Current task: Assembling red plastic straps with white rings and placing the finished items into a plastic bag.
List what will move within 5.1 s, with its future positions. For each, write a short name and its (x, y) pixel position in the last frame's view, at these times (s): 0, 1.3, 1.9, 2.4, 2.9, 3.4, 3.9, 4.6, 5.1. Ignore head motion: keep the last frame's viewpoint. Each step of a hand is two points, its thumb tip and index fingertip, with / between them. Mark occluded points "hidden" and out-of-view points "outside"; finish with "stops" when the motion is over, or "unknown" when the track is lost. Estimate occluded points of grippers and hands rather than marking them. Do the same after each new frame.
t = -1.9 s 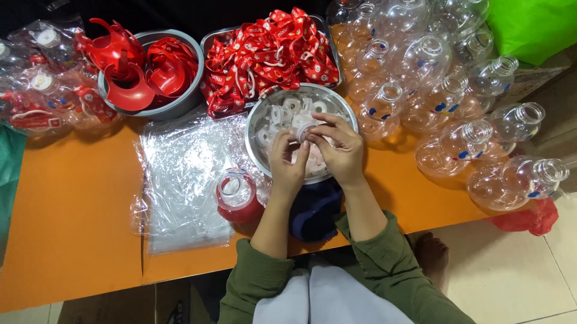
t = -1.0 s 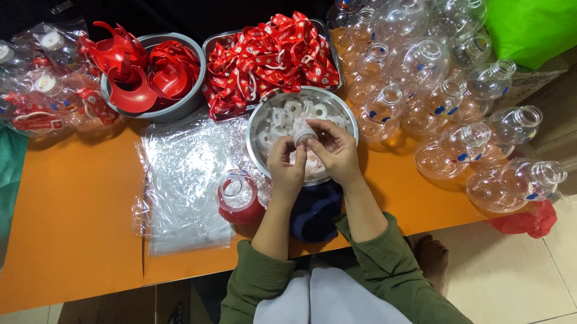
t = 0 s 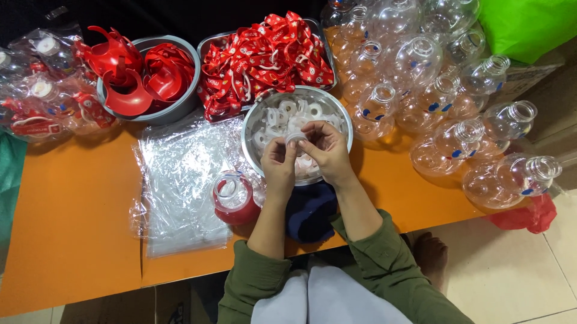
left hand: (293, 140)/(295, 144) (289, 137)/(291, 141) (293, 140)/(295, 139) (291, 140)/(294, 137) (296, 141)/(292, 135) (293, 140)/(291, 136) (292, 137)/(289, 131) (289, 135)/(291, 134) (287, 137)/(288, 139)
right hand: (295, 141)/(300, 129) (292, 143)/(296, 130) (295, 143)/(299, 129) (295, 138)/(299, 128) (297, 133)/(300, 129) (291, 137)/(296, 134) (297, 137)/(300, 129) (295, 141)/(313, 116) (292, 137)/(297, 129)

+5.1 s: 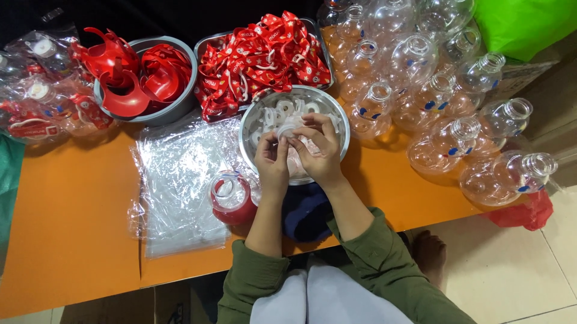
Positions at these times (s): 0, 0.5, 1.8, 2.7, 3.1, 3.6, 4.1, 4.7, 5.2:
left hand: (283, 138)/(285, 139) (279, 135)/(282, 136) (283, 140)/(285, 138) (286, 140)/(288, 140) (284, 139)/(286, 140) (284, 142)/(288, 143) (275, 138)/(279, 131) (292, 141)/(276, 123) (290, 140)/(274, 123)
right hand: (289, 137)/(293, 130) (288, 138)/(294, 137) (287, 142)/(290, 139) (295, 137)/(291, 139) (293, 137)/(291, 134) (289, 142)/(293, 139) (319, 124)/(314, 130) (307, 131)/(306, 129) (294, 137)/(292, 134)

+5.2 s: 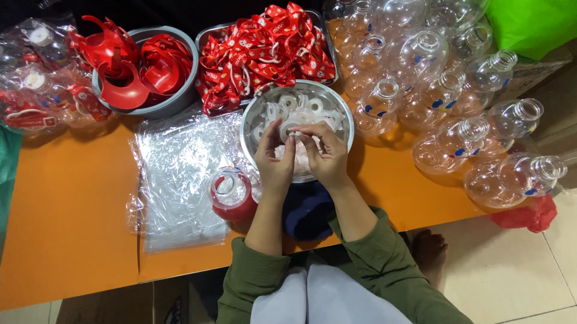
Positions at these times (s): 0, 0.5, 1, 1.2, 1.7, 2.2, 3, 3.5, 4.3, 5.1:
translucent white plastic ring cap: (290, 131) (287, 131) (297, 128) (299, 128) (299, 128) (298, 129) (287, 129) (262, 128) stops
left hand: (293, 136)/(277, 118) (289, 136)/(271, 119) (303, 140)/(278, 119) (303, 141)/(282, 120) (295, 138)/(284, 120) (296, 139)/(282, 122) (287, 135)/(269, 118) (263, 133)/(241, 124) stops
right hand: (298, 132)/(296, 130) (293, 137)/(293, 130) (305, 128)/(303, 129) (304, 128)/(302, 129) (304, 130)/(303, 130) (304, 132)/(298, 136) (310, 126)/(309, 127) (299, 139)/(300, 134) (286, 132)/(286, 128) (307, 128)/(302, 132)

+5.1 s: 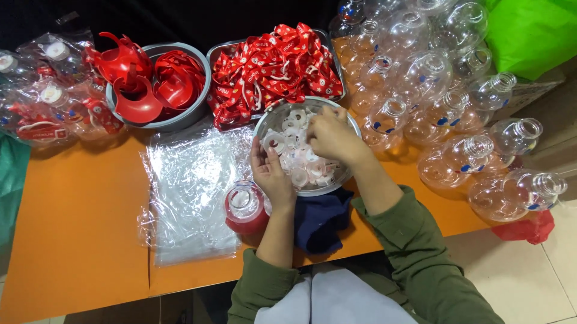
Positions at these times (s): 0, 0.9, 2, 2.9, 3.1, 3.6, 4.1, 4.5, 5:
translucent white plastic ring cap: (273, 143) (273, 144) (271, 143) (272, 143) (280, 140) (296, 142) (297, 146) stops
left hand: (270, 149)/(253, 138) (270, 150)/(254, 139) (268, 150)/(253, 139) (270, 150)/(252, 139) (284, 149)/(256, 136) (300, 153)/(277, 136) (295, 156)/(277, 139) (298, 155)/(283, 138) (300, 155)/(287, 139)
right hand: (314, 142)/(309, 146) (300, 140)/(296, 141) (286, 132)/(285, 129) (295, 119)/(293, 119) (303, 129)/(302, 128) (300, 144)/(300, 143) (301, 144)/(313, 123) (301, 148)/(303, 132) (298, 150)/(301, 130)

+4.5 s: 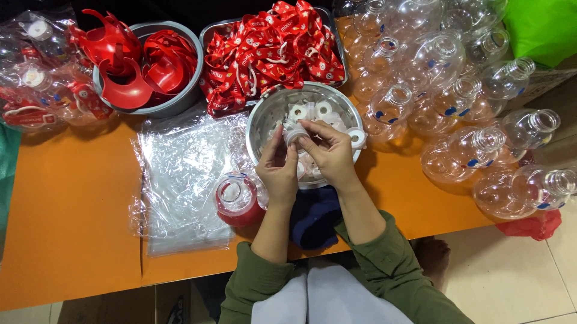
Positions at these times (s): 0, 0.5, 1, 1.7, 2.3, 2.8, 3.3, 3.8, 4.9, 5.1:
left hand: (295, 145)/(279, 127) (298, 145)/(283, 128) (293, 143)/(281, 127) (295, 141)/(279, 122) (295, 141)/(288, 131) (298, 138)/(300, 133) (288, 137)/(287, 132) (295, 140)/(292, 136) (296, 139)/(297, 135) (299, 138)/(298, 136)

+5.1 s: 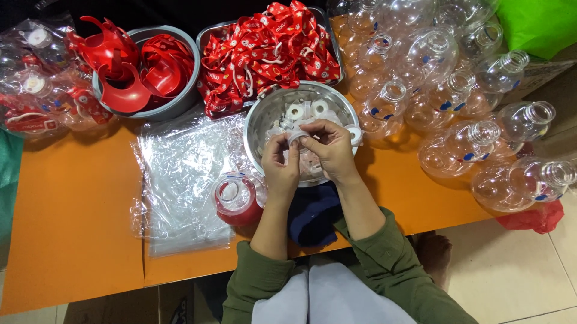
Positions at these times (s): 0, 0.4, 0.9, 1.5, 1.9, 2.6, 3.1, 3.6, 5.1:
translucent white plastic ring cap: (297, 137) (283, 133) (293, 132) stops
left hand: (296, 140)/(295, 138) (280, 138)/(279, 133) (290, 137)/(289, 136) (293, 140)/(286, 131) (292, 136)/(293, 134) (285, 136)/(287, 135) (283, 135)/(285, 136) (296, 136)/(289, 130) (288, 136)/(285, 133)
right hand: (299, 137)/(303, 126) (292, 136)/(299, 110) (297, 135)/(298, 119) (293, 135)/(297, 118) (293, 137)/(295, 121) (292, 134)/(294, 115) (292, 138)/(295, 121) (298, 131)/(303, 121) (293, 135)/(303, 123)

